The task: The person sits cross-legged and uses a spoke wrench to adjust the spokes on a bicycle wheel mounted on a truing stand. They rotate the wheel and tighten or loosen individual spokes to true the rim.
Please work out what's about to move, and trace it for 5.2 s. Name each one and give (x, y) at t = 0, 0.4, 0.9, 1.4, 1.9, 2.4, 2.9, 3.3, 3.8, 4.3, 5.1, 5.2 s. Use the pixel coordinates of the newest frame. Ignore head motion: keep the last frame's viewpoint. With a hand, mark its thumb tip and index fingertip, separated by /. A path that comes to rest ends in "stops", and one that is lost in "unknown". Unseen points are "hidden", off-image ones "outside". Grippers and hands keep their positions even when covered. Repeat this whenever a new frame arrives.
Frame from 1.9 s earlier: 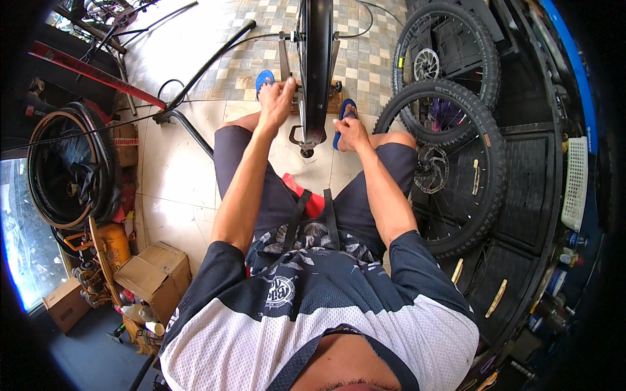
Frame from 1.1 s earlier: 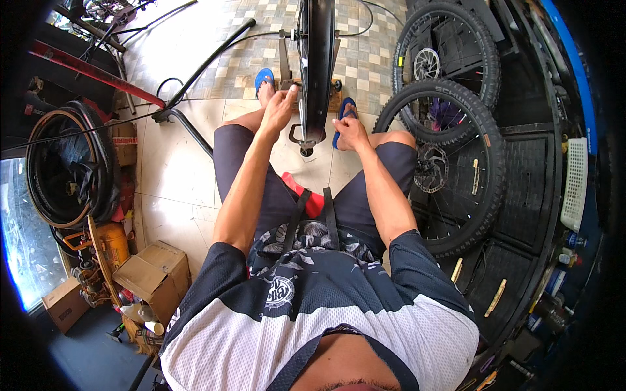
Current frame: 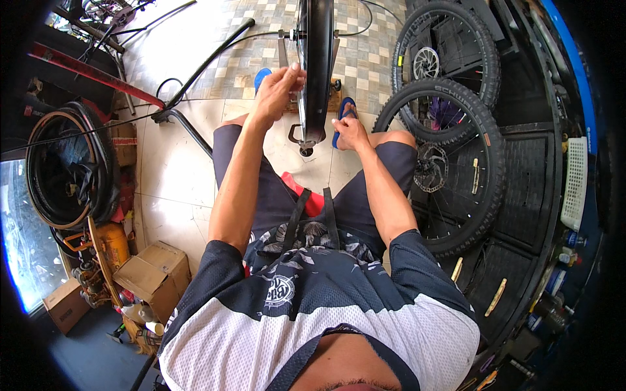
black spoked bicycle wheel without tire: (315, 61) (315, 61) (315, 61) (315, 61) (315, 61) (315, 61) (315, 61) (315, 61) (313, 36) (309, 34) stops
left hand: (295, 66)/(305, 79) (292, 82)/(295, 91) (289, 54)/(299, 64) (271, 96)/(259, 97) (268, 118)/(255, 116) (268, 121)/(256, 118) (267, 121)/(256, 118) (268, 121)/(256, 119) (299, 94)/(303, 114) (276, 60)/(288, 70) (260, 61)/(276, 71) (265, 85)/(281, 94)

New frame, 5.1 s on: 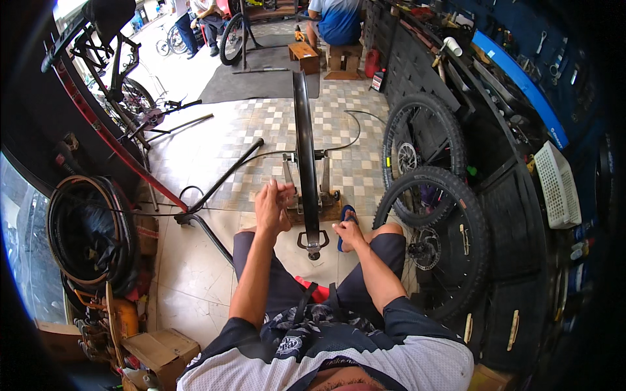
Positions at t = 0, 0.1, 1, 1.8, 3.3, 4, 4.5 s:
left hand: (271, 180)/(283, 187) (275, 199)/(287, 205) (271, 249)/(263, 243) (271, 249)/(264, 244) (300, 216)/(301, 214) (295, 204)/(302, 207) (303, 206)/(303, 211)
right hand: (331, 225)/(338, 231) (330, 224)/(337, 232) (316, 197)/(314, 189) (326, 193)/(317, 187) (310, 195)/(308, 213) (305, 198)/(306, 213) (314, 204)/(318, 205)

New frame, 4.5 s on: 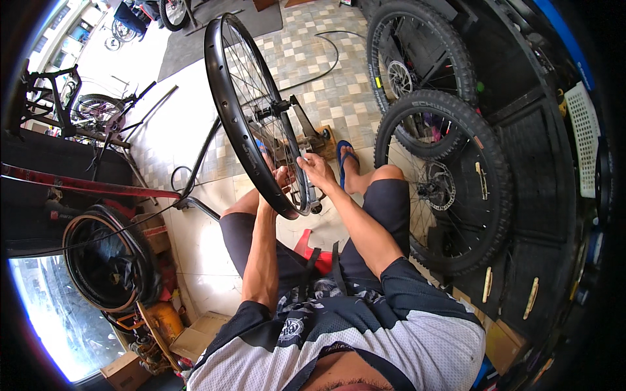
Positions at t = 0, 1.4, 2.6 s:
black spoked bicycle wheel without tire: (254, 114) (262, 112) (216, 321)
left hand: (284, 167)/(287, 169) (283, 165)/(287, 165) (252, 232)/(252, 228)

